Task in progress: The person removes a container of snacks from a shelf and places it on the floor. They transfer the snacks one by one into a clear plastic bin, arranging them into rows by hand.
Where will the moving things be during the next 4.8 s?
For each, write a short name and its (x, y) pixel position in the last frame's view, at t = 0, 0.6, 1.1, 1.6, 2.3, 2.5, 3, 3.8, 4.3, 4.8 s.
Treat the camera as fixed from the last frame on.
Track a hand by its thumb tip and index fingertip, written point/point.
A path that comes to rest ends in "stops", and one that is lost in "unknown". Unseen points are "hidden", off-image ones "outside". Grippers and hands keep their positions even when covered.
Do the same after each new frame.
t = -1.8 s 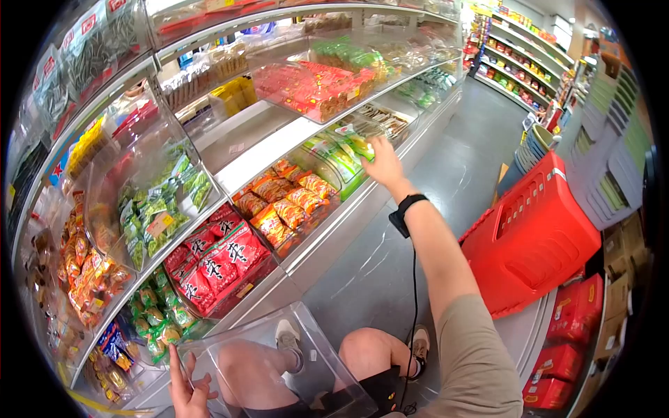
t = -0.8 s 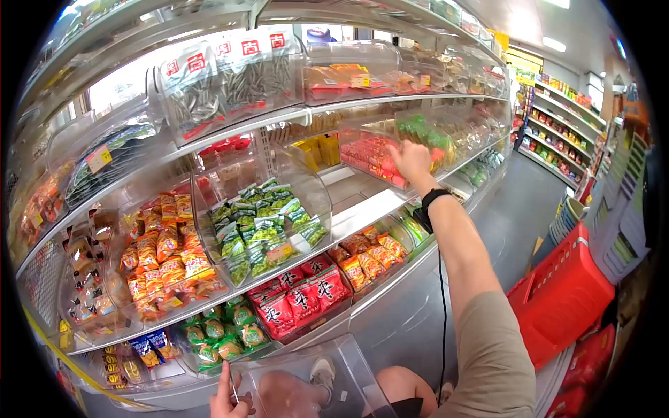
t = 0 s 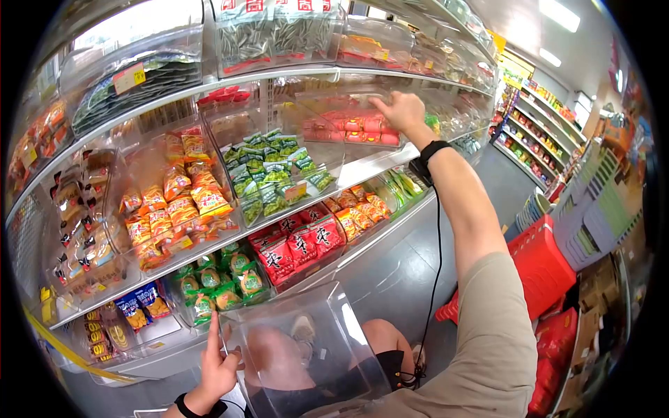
large clear plastic bin: (303, 353) (308, 362) (321, 369) (317, 359) (327, 360) (342, 358) (368, 354) (395, 375) stops
clear container full of red snack rolls: (350, 120) (419, 142) (466, 253) (423, 308) (418, 328) stops
red snack roll: hidden hidden hidden hidden hidden hidden hidden (375, 343) (329, 329) (339, 319)
left hand: (235, 355)/(210, 311) (236, 354)/(215, 311) (244, 368)/(218, 324) (251, 362)/(214, 324) (289, 351)/(248, 316) (302, 348)/(275, 310) (312, 350)/(284, 307) (341, 350)/(351, 309) (338, 352)/(344, 313) (344, 340)/(346, 303)
right hand: (368, 100)/(391, 105) (454, 123)/(476, 139) (494, 223)/(504, 239) (431, 305)/(435, 314) (412, 354)/(416, 358) (422, 333)/(425, 327) (419, 323)/(422, 317) (385, 358)/(384, 340) (341, 341)/(342, 329) (427, 328)/(427, 318)

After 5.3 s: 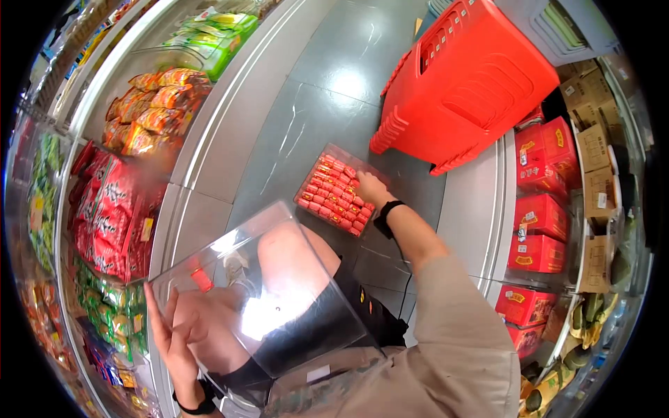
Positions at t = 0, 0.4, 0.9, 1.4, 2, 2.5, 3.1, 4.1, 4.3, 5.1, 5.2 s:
large clear plastic bin: (261, 303) (253, 283) (233, 311) (263, 367) (262, 307) (250, 294) (255, 306) (245, 341) (245, 341) (260, 321) (259, 317)
red snack roll: hidden hidden (342, 154) (247, 331) (204, 286) (207, 276) (213, 265) (205, 274) stops
red snack roll: hidden hidden hidden hidden hidden hidden hidden (275, 279) (238, 296) (228, 271) (227, 272)
left hand: (182, 326)/(147, 286) (183, 313)/(148, 269) (219, 339)/(182, 283) (266, 366)/(224, 320) (209, 305)/(191, 275) (196, 276)/(192, 263) (206, 290)/(197, 268) (272, 375)/(204, 294) (241, 343)/(208, 303) (215, 293)/(211, 276) (217, 293)/(212, 270)
right hand: (357, 188)/(359, 175) (348, 176)/(345, 166) (340, 160)/(343, 151) (249, 363)/(242, 323) (347, 159)/(356, 158) (342, 172)/(338, 167) (339, 164)/(337, 163) (291, 329)/(251, 331) (257, 340)/(213, 328) (324, 315)/(297, 286) (325, 311)/(300, 282)

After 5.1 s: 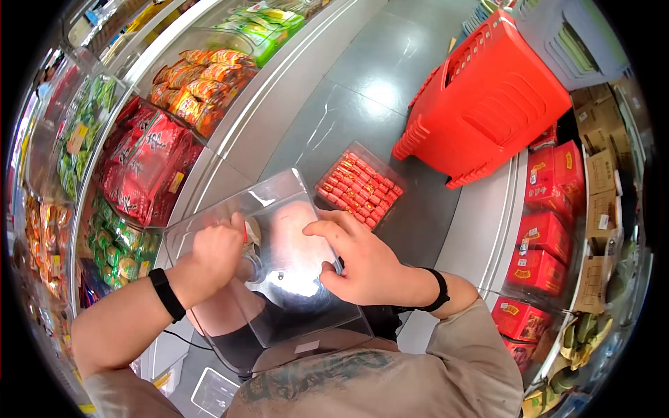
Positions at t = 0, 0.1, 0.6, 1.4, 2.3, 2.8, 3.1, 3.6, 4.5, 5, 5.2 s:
large clear plastic bin: (267, 272) (267, 268) (273, 263) (263, 257) (267, 264) (261, 279) stops
red snack roll: (245, 232) (244, 233) (230, 228) (230, 228) (230, 228) (230, 228) hidden hidden hidden hidden hidden
red snack roll: hidden hidden hidden hidden hidden (358, 176) (261, 280) (249, 283) (249, 283) (224, 313) (240, 304)
red snack roll: hidden hidden hidden hidden (387, 172) (370, 141) (235, 254) (226, 251) (266, 249) (270, 254) (272, 256)
left hand: (230, 245)/(230, 228) (231, 245)/(232, 223) (218, 253)/(211, 221) (185, 263)/(179, 240) (182, 284)/(157, 250) (186, 289)/(181, 216) (227, 319)/(197, 237) (225, 270)/(208, 232) (233, 278)/(234, 247) (241, 354)/(241, 328) (251, 339)/(244, 320)
right hand: (328, 266)/(309, 231) (329, 263)/(313, 228) (353, 195)/(343, 177) (385, 191)/(385, 184) (388, 178)/(388, 166) (363, 165)/(368, 127) (247, 278)/(230, 241) (234, 271)/(226, 239) (282, 263)/(265, 249) (288, 256)/(268, 245) (282, 256)/(265, 245)

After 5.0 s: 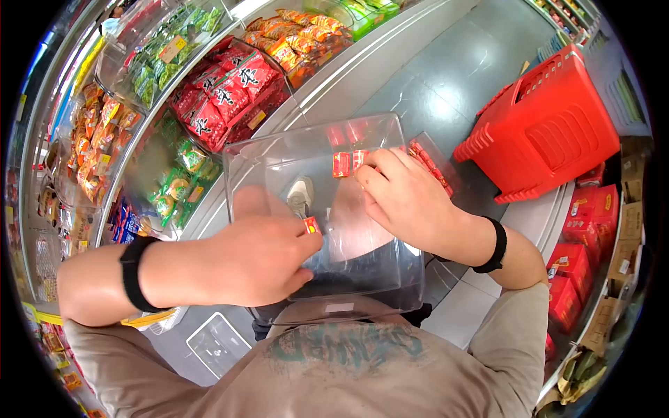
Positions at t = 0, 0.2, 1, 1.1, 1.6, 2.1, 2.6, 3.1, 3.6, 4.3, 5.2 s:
large clear plastic bin: (324, 219) (324, 219) (324, 219) (324, 219) (324, 219) (324, 219) (324, 219) (324, 219) (324, 219) (324, 219) (344, 242)
red snack roll: hidden hidden hidden hidden hidden hidden hidden (381, 166) (378, 157) (365, 180) (365, 180)
red snack roll: (310, 226) (306, 237) (326, 173) (328, 172) (326, 171) (328, 168) (324, 169) (321, 169) (327, 166) (332, 164) (329, 178)
red snack roll: (365, 185) (365, 186) (362, 190) (364, 190) (384, 177) (382, 170) (365, 173) hidden hidden hidden (312, 178)
left hand: (300, 281)/(307, 255) (298, 279)/(295, 260) (336, 234)/(322, 197) (340, 232)/(324, 196) (325, 231)/(316, 205) (327, 228)/(328, 193) (364, 203)/(360, 160) (298, 204)/(294, 205) (303, 192)/(302, 184) (329, 191)/(328, 179) (228, 280)/(238, 290)
right hand: (375, 195)/(364, 177) (370, 194)/(360, 178) (376, 205)/(375, 192) (376, 205)/(376, 192) (381, 198)/(380, 185) (375, 191)/(379, 179) (367, 187)/(370, 173) (391, 218)/(386, 213) (397, 217)/(393, 209) (375, 208)/(378, 201) (426, 191)/(433, 210)

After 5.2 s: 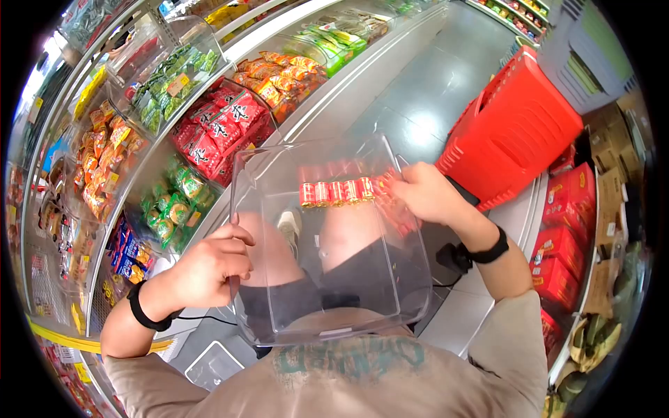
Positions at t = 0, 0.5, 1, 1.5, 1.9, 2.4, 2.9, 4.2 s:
large clear plastic bin: (329, 240) (327, 262) (323, 257) (329, 230) (329, 222) (325, 213) (324, 205) (316, 235)
left hand: (231, 273)/(241, 279) (233, 300)/(245, 307) (242, 292)/(251, 299) (267, 250)/(295, 243) (277, 224)/(284, 229) (280, 208)/(290, 210) (285, 211)/(299, 209) (311, 216)/(306, 178)
right hand: (391, 187)/(401, 203) (388, 210)/(393, 223) (389, 220)/(394, 225) (430, 198)/(432, 196) (421, 203)/(423, 198) (419, 204)/(422, 197) (421, 200)/(423, 198) (417, 166)/(411, 155)

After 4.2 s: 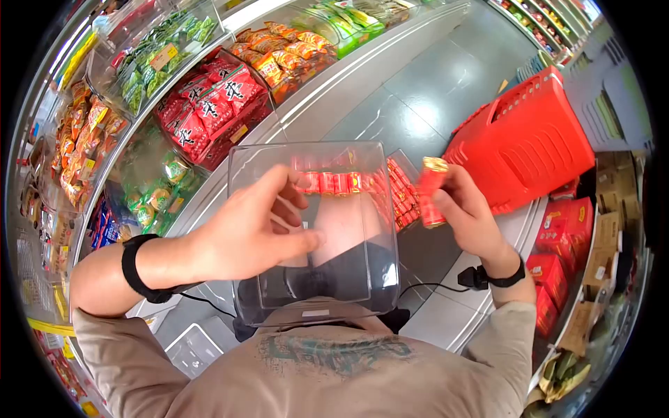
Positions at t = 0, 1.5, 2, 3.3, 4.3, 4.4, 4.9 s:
large clear plastic bin: (314, 234) (314, 234) (314, 234) (314, 234) (296, 258) stops
red snack roll: (299, 183) hidden hidden (272, 202) (257, 198) stops
red snack roll: (432, 176) (369, 207) (331, 215) hidden hidden hidden hidden
red snack roll: (431, 210) (372, 231) (350, 211) (367, 215) (337, 192) (339, 191) (331, 186)
left hand: (308, 243)/(305, 194) (289, 205)/(287, 207) (347, 232)/(358, 183) (261, 254)/(269, 235) (239, 286)/(254, 258) (239, 289)/(253, 262) (239, 298)/(253, 275)
right hand: (434, 192)/(429, 177) (367, 215)/(374, 202) (346, 187)/(352, 173) (361, 224)/(365, 214) (336, 245)/(348, 232) (337, 241)/(351, 226) (318, 239)/(321, 217)

